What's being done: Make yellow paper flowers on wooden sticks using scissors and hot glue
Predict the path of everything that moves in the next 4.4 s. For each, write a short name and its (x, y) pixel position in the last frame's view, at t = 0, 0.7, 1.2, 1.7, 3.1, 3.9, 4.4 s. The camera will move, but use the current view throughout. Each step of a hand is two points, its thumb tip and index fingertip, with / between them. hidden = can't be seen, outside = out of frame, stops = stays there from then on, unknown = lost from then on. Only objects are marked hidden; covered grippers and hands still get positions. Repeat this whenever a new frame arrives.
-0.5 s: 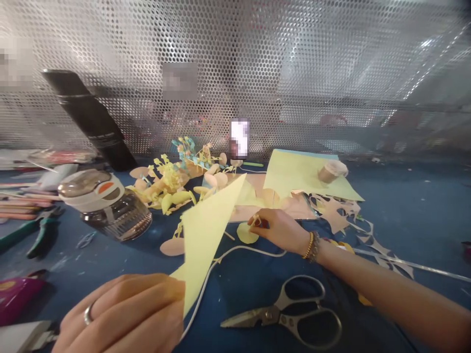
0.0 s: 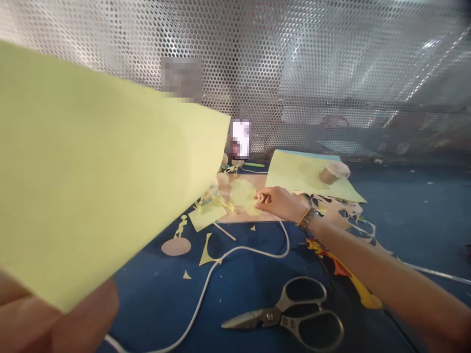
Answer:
yellow paper sheet: hidden (244, 246) (236, 253) (235, 244) (246, 243) stops
small yellow paper flower with round base: (253, 205) (274, 206) (274, 206) (274, 206) hidden hidden hidden
right hand: (258, 204)/(255, 200) (305, 325)/(289, 319) (306, 299)/(293, 293) (280, 291)/(275, 292) (278, 286)/(281, 297) (269, 332)/(257, 313) (262, 335)/(253, 298)

